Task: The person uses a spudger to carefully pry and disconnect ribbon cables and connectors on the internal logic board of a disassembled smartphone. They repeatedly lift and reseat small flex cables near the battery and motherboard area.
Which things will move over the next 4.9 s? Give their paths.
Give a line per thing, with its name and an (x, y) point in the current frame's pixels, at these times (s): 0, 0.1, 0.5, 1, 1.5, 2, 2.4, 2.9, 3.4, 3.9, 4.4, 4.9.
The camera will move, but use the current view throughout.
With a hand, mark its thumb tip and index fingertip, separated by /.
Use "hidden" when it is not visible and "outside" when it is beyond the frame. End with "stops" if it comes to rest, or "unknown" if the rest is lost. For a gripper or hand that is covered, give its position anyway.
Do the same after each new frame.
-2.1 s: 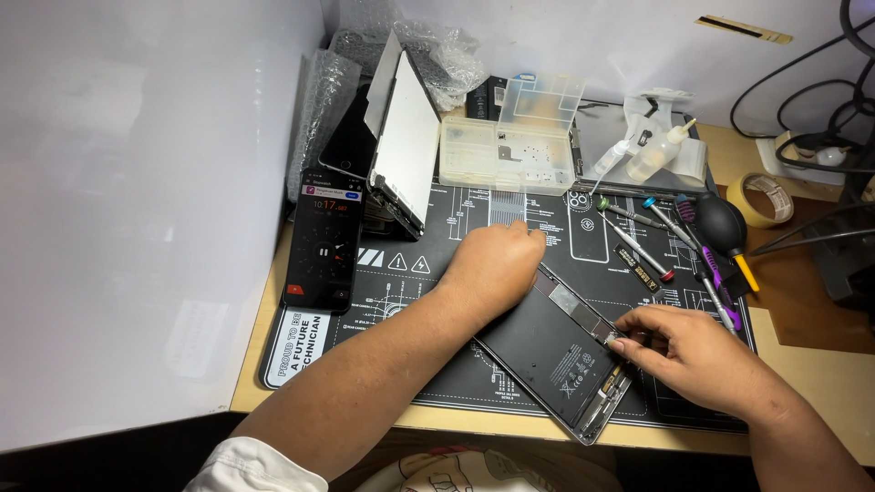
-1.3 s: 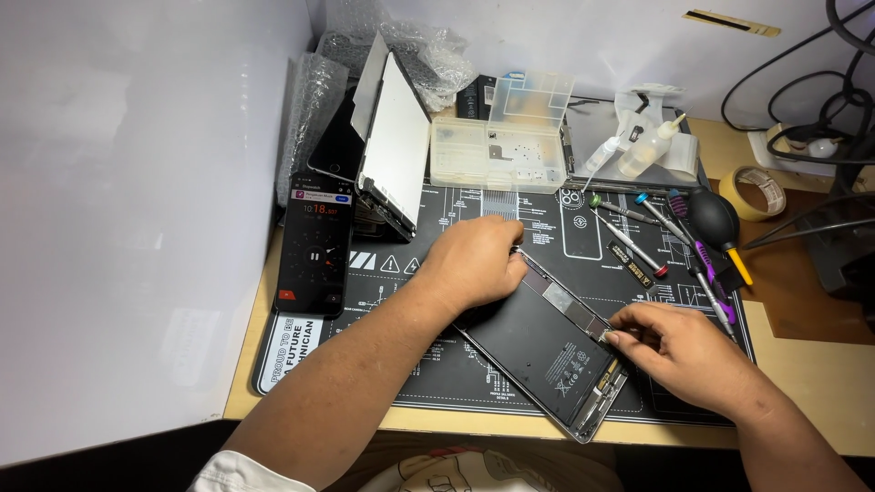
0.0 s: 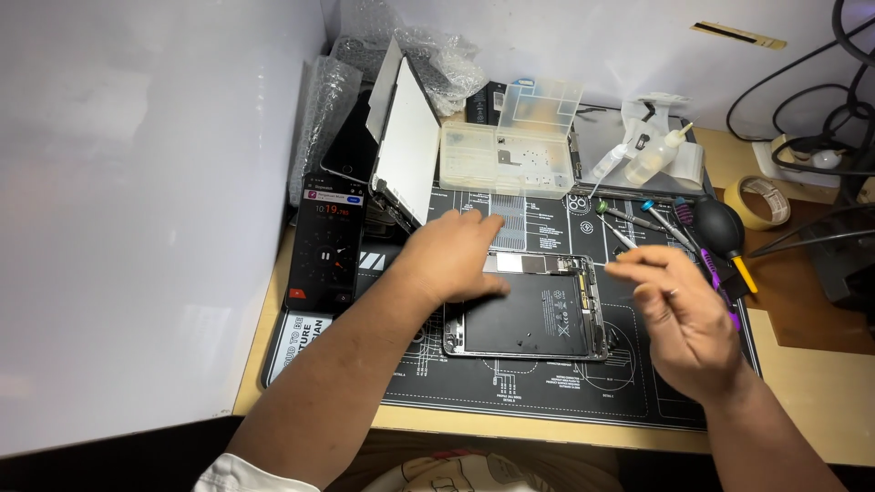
opened tablet chassis with black battery: (525, 306) (527, 308) (542, 314) (568, 325) stops
black metal tweezers: (637, 276) (649, 278) (566, 298) (561, 299) (555, 300) (554, 298) (551, 296) (551, 296) (548, 295) (547, 296) (541, 295) (578, 295)
left hand: (510, 291)/(497, 229) (495, 279)/(475, 240) (517, 303)/(483, 241) (543, 310)/(505, 250) (543, 314)/(505, 251) (542, 313)/(504, 250) (539, 311)/(502, 250) (541, 312)/(502, 251) (540, 311)/(502, 251) (536, 308)/(501, 251) (534, 303)/(503, 252) (482, 258)/(505, 244)
right hand: (642, 297)/(612, 273) (639, 284)/(608, 259) (553, 304)/(550, 298) (560, 331)/(555, 297) (561, 330)/(552, 297) (558, 332)/(552, 298) (556, 329)/(546, 300) (561, 327)/(546, 299) (563, 326)/(546, 300) (568, 325)/(544, 301) (568, 327)/(540, 300) (571, 333)/(557, 297)

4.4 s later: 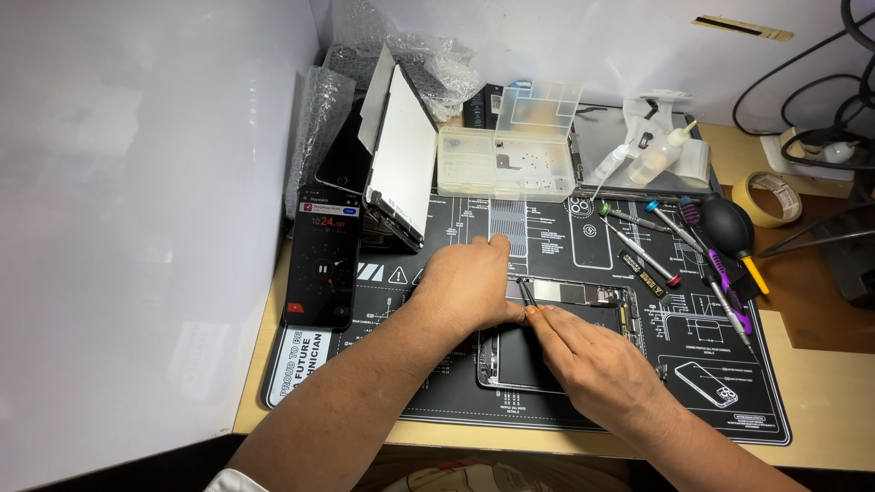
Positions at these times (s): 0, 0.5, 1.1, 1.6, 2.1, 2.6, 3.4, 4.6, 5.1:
black metal tweezers: (533, 305) (569, 305) (536, 346) (537, 346) (577, 347) (560, 330) (565, 326) (632, 321) (577, 364)
left hand: (527, 312)/(495, 260) (473, 268)/(497, 252) (501, 287)/(508, 262) (519, 318)/(518, 253) (515, 319)/(517, 258) (496, 276)/(502, 279) (504, 290)/(500, 279) stops
right hand: (561, 338)/(532, 311) (563, 345)/(548, 308) (554, 383)/(537, 357) (549, 382)/(534, 357) (574, 367)/(568, 338) (554, 333)/(554, 323) (562, 325)/(558, 324) (623, 357)/(628, 327) (559, 389)/(563, 362)

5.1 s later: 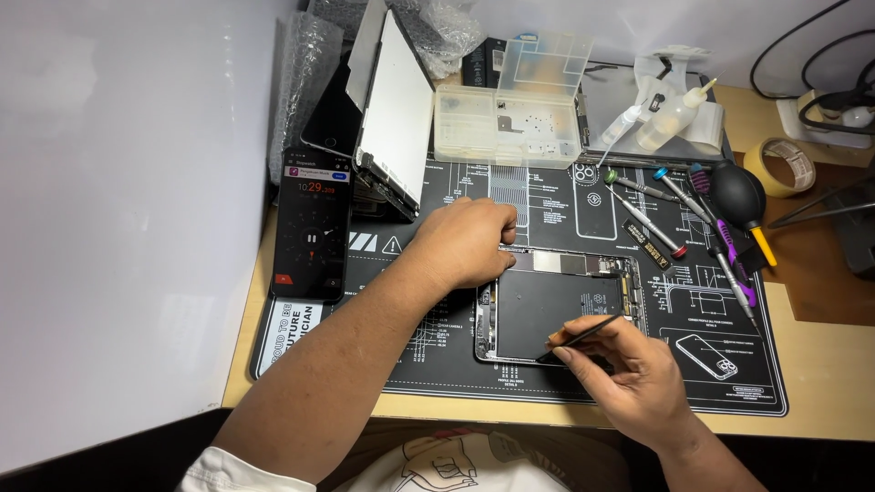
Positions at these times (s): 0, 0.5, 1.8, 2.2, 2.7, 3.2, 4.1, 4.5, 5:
opened tablet chassis with black battery: (559, 309) (558, 310) (560, 311) (560, 311) (564, 311) (569, 310) (591, 243) (563, 278) (563, 285)
black metal tweezers: (581, 335) (553, 374) (553, 405) (614, 321) (599, 202) (611, 203) (598, 253) (593, 268) (543, 264)
left hand: (510, 259)/(504, 247) (509, 260)/(504, 249) (510, 261)/(503, 250) (509, 259)/(503, 249) (517, 236)/(501, 241) (515, 244)/(510, 246) (502, 214)/(502, 217) (501, 222)/(501, 229) (494, 232)/(504, 237)
right hand: (561, 360)/(566, 333) (573, 400)/(564, 392) (544, 398)/(541, 395) (609, 324)/(598, 297) (606, 219)/(598, 204) (611, 224)/(622, 169) (583, 257)/(585, 235) (592, 287)/(590, 261) (552, 294)/(548, 277)

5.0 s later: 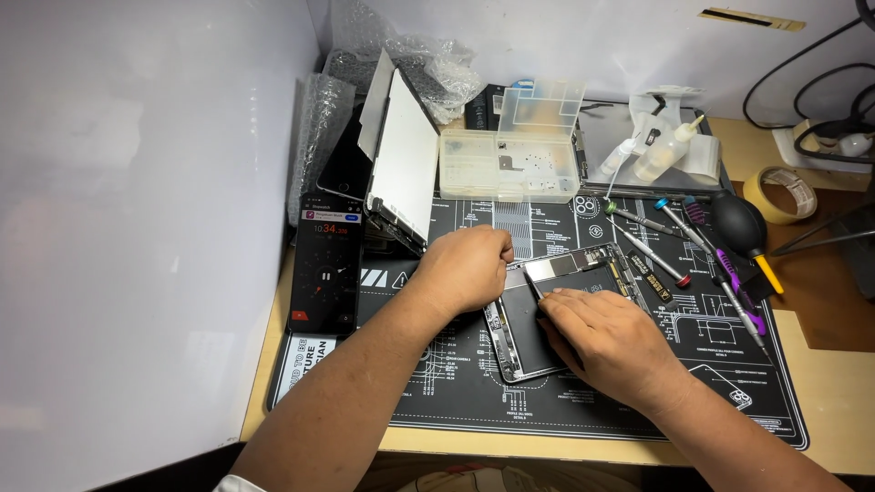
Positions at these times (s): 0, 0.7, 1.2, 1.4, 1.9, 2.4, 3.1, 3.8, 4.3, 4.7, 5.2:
opened tablet chassis with black battery: (561, 312) (559, 312) (565, 312) (566, 311) (561, 312) (568, 311) (554, 300) (556, 296) stops
black metal tweezers: (537, 292) (530, 289) (526, 289) (526, 288) (578, 316) (650, 252) (641, 225) (645, 208) (634, 217) (641, 231) (641, 264)
left hand: (493, 262)/(503, 267) (498, 260)/(501, 265) (498, 261)/(499, 266) (499, 261)/(500, 265) (500, 261)/(502, 264) (504, 255)/(502, 264) (492, 254)/(493, 244) (546, 311)/(526, 236) (550, 306)/(551, 226) (550, 308)/(524, 241) (564, 278)/(522, 243)
right hand: (547, 321)/(543, 305) (539, 320)/(535, 302) (535, 325)/(533, 307) (536, 323)/(533, 307) (569, 316)/(568, 301) (654, 290)/(657, 262) (651, 212)/(656, 190) (655, 227)/(650, 179) (625, 231)/(614, 217) (630, 244)/(630, 228) (615, 271)/(604, 267)

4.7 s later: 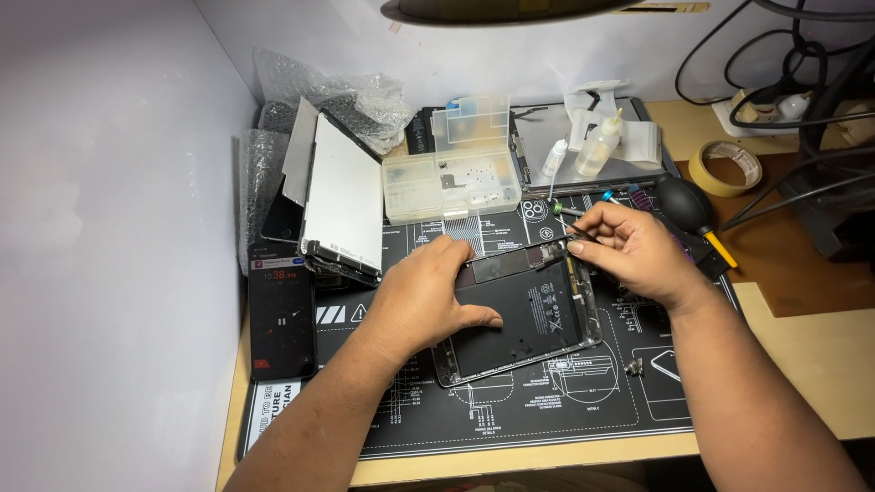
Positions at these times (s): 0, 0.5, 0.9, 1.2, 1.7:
black metal tweezers: (582, 234) (581, 268) hidden hidden hidden
left hand: (499, 325)/(469, 263) (503, 295)/(468, 265) (400, 198)/(476, 251) stops
right hand: (574, 249)/(572, 233) (558, 279)/(548, 277) stops

